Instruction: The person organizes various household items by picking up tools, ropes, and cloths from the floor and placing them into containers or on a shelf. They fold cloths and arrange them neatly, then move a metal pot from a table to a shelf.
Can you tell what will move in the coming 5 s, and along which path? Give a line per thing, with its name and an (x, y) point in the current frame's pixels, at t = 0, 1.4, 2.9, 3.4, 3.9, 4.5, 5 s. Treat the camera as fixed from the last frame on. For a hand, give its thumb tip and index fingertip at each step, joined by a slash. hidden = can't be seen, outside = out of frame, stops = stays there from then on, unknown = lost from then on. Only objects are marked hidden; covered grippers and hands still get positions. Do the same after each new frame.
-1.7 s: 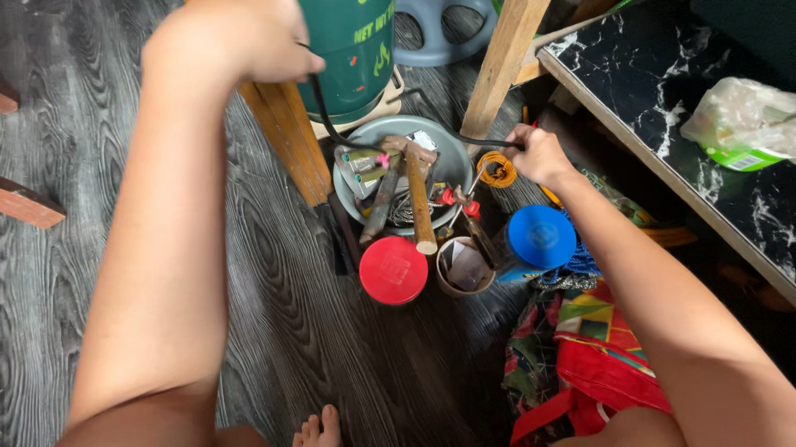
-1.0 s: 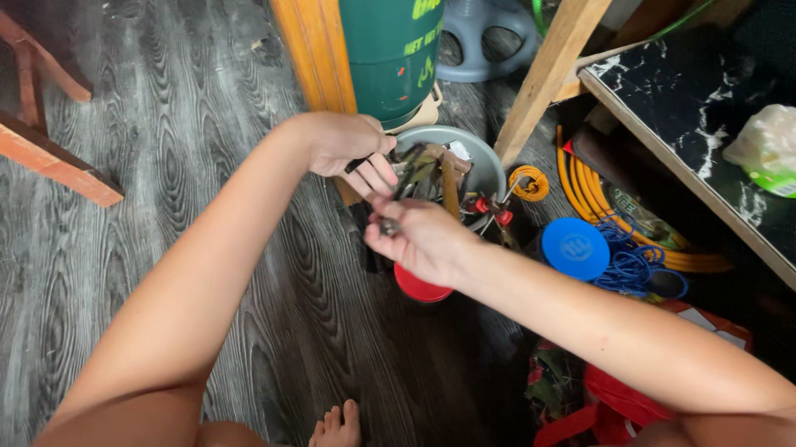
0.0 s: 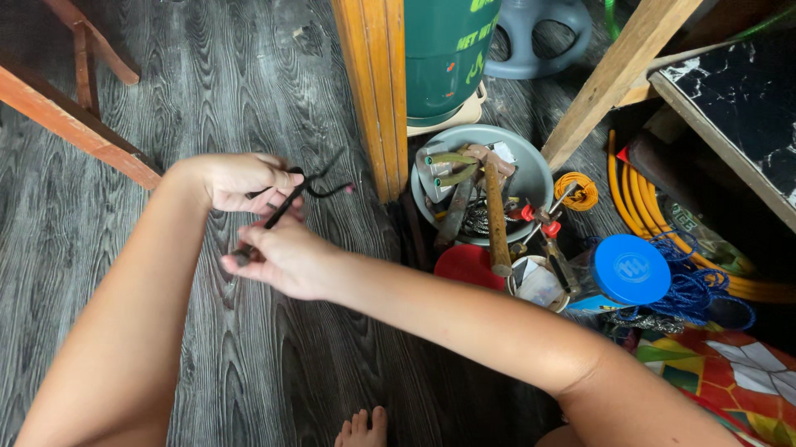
black cord with pink tag: (296, 189) (339, 146) (322, 171) stops
red-handled pliers: (539, 221) (533, 200) (548, 172) (523, 189) (515, 200) stops
black-and-white braided rope: (478, 220) (478, 220) (478, 220) (465, 214) (453, 208) (489, 136) (555, 107)
left hand: (297, 178)/(299, 189) (348, 191)/(351, 166) (427, 196)/(418, 193) (457, 217)/(464, 204) (453, 220)/(448, 205) (485, 129)/(478, 128) (563, 105)/(553, 92)
right hand: (237, 229)/(240, 222) (544, 221)/(557, 171) (559, 169)/(568, 167) (498, 225)/(499, 214) (562, 216)/(554, 202) (618, 189)/(612, 175) (603, 156)/(624, 122)

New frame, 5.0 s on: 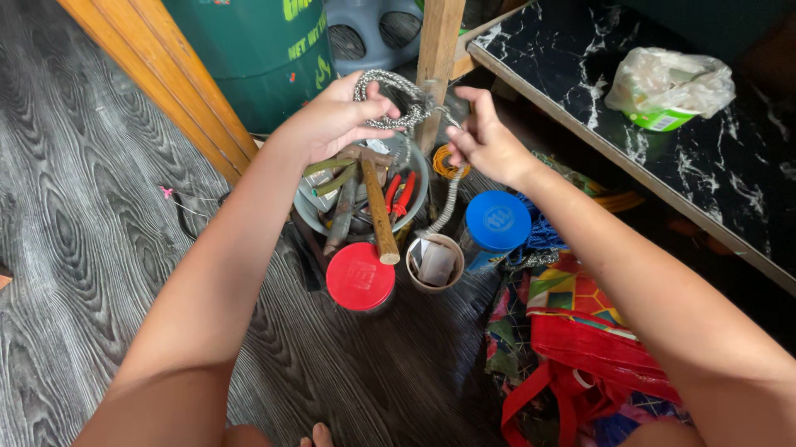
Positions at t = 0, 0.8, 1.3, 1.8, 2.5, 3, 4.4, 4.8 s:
black-and-white braided rope: (396, 102) (428, 136) (453, 127) (493, 133) (523, 167) (528, 214) (554, 223) (554, 223)
small orange cord coil: (448, 163) (448, 163) (448, 163) (448, 163) (448, 163) (448, 163) (472, 154) (479, 157)
left hand: (390, 102)/(379, 92) (423, 91)/(432, 113) (454, 107)/(465, 104) (488, 115)/(493, 116) (510, 143)/(518, 145) (514, 204)/(509, 180) (367, 171)/(363, 152) (346, 174)/(342, 154)
right hand: (450, 133)/(456, 98) (432, 128)/(450, 102) (444, 123)/(455, 92) (537, 119)/(523, 100) (542, 169)/(531, 160) (538, 224)/(541, 202) (488, 182)/(472, 164) (491, 180)/(486, 170)

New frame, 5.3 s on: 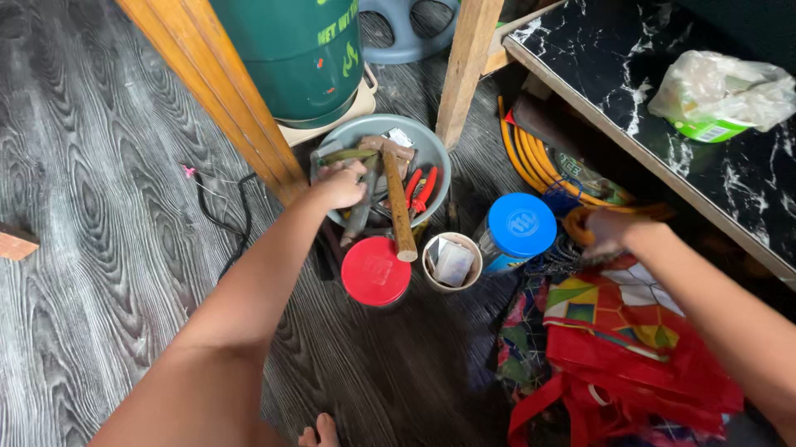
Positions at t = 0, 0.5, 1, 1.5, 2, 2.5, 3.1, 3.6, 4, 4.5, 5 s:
small orange cord coil: (581, 225) (580, 244) stops
wooden-handled hammer: (397, 196) (399, 196) (369, 198) (346, 193) stops
red-lidded jar: (376, 271) (376, 271) (376, 271) (376, 271) (374, 299) (277, 342) (168, 314) stops
paper cup with packets: (451, 261) (451, 261) (460, 272) (455, 261) (433, 286) (330, 335) (251, 285) stops
yellow-handled screwdriver: hidden hidden hidden hidden hidden (416, 258) (416, 258) (408, 257) (424, 244) (467, 183) (399, 187)
left hand: (365, 189)/(362, 169) (423, 243)/(416, 205) (373, 234)/(384, 212) (421, 245)/(416, 224) (406, 331)/(417, 268) (273, 383)/(300, 309) (309, 241)/(288, 197) (364, 191)/(354, 147) (355, 193)/(347, 153) (350, 198)/(344, 163) (369, 186)/(358, 157)
right hand: (588, 258)/(604, 245) (458, 244)/(452, 236) (463, 245)/(454, 244) (462, 236)/(456, 233) (456, 263)/(452, 265) (368, 314)/(365, 313) (394, 295)/(401, 298) (406, 267)/(411, 250) (410, 270)/(415, 257) (441, 206)/(449, 193) (384, 213)/(388, 197)

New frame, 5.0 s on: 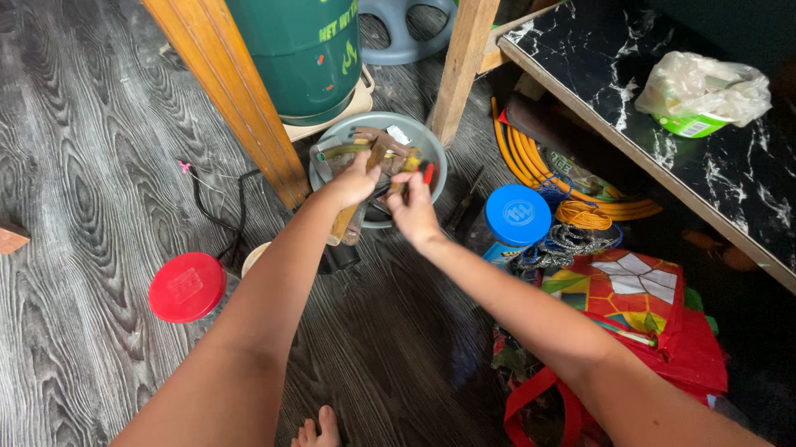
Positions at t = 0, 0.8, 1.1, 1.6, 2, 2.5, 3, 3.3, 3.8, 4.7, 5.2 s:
yellow-handled screwdriver: (409, 165) (396, 132) (392, 151) (407, 158) stops
dark-handled knife: (464, 204) (464, 204) (457, 190) (449, 194) (456, 181) (399, 153) (380, 155) (394, 171) stops
grey plastic basin: (378, 169) (378, 169) (378, 169) (378, 169) (378, 169) (378, 169) (378, 169) (378, 169) (378, 172) (382, 189) (383, 185)
silver-grey tape measure: (327, 158) (327, 158) (327, 158) (327, 158) (327, 158) (327, 158) (327, 158) (327, 158) (327, 158) (343, 166) (352, 176)
left hand: (377, 172)/(366, 146) (392, 174)/(394, 165) (377, 192)/(394, 177) (408, 228)/(407, 201) (387, 193)/(385, 196) (386, 187)/(397, 180) (377, 175)/(387, 170) (376, 218)/(366, 179) (366, 240)/(347, 183) (342, 181)/(334, 174) (355, 170)/(341, 176)
right hand: (392, 195)/(396, 180) (436, 228)/(445, 204) (434, 240)/(439, 219) (433, 222)/(438, 217) (444, 207)/(449, 198) (424, 194)/(421, 169) (433, 184)/(427, 158) (422, 217)/(429, 185) (412, 214)/(446, 191) (417, 227)/(445, 204) (419, 223)/(444, 201)

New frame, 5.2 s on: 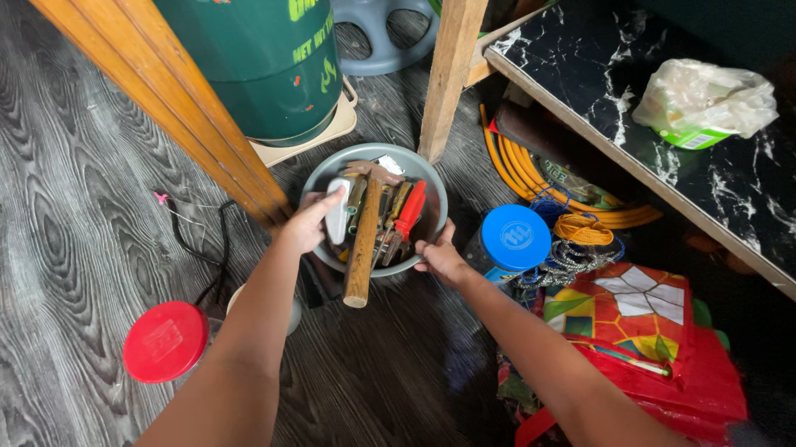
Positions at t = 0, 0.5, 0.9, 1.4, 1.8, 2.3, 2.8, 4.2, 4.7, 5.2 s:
grey plastic basin: (374, 209) (377, 208) (377, 207) (373, 213) (377, 225) (388, 226) (437, 178) (657, 75) (706, 77) (691, 79)
silver-grey tape measure: (337, 209) (337, 156) (346, 192) (759, 11) stops
left hand: (344, 193)/(330, 196) (350, 150)/(317, 136) (356, 198)/(329, 175) (307, 193)/(292, 190) (313, 215)/(314, 222) (313, 214)/(313, 225) (322, 143)/(334, 156) (626, 110)/(611, 84) (616, 44)/(596, 23) (614, 89)/(614, 76)
right hand: (416, 245)/(443, 217) (416, 242)/(439, 212) (419, 244)/(441, 215) (429, 226)/(448, 211) (439, 201)/(447, 205) (461, 194)/(464, 199) (543, 142)/(542, 148) (733, 95)/(736, 95) (743, 121)/(723, 120) (677, 104)/(655, 100)

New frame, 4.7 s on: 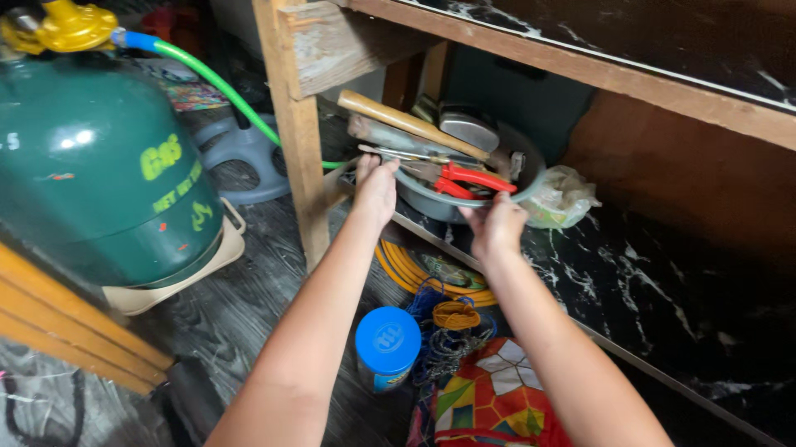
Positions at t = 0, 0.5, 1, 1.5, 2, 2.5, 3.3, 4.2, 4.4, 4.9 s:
grey plastic basin: (466, 168) (462, 170) (444, 164) (444, 164) (444, 164) (449, 170) (434, 170) stops
green tub with plastic bag: (557, 197) (557, 197) (537, 194) (566, 145) (487, 155) stops
blue-lidded jar: (387, 346) (387, 346) (387, 346) (387, 346) (387, 346) (387, 346) (387, 346) (383, 291) (432, 242) (541, 214)
left hand: (399, 156)/(386, 144) (416, 184)/(417, 175) (400, 221)/(389, 207) (400, 217)/(388, 197) (390, 220)/(379, 197) (433, 215)/(409, 186) (343, 353)/(337, 316) (405, 332)/(368, 234) (456, 294)/(405, 194) (532, 276)/(493, 225)
right hand: (503, 191)/(493, 192) (457, 187)/(446, 186) (509, 203)/(537, 189) (571, 178)/(578, 164) (494, 179)/(501, 164) (481, 191)/(538, 167) (373, 348)/(369, 295) (369, 326)/(381, 246) (410, 279)/(427, 196) (526, 214)/(580, 158)

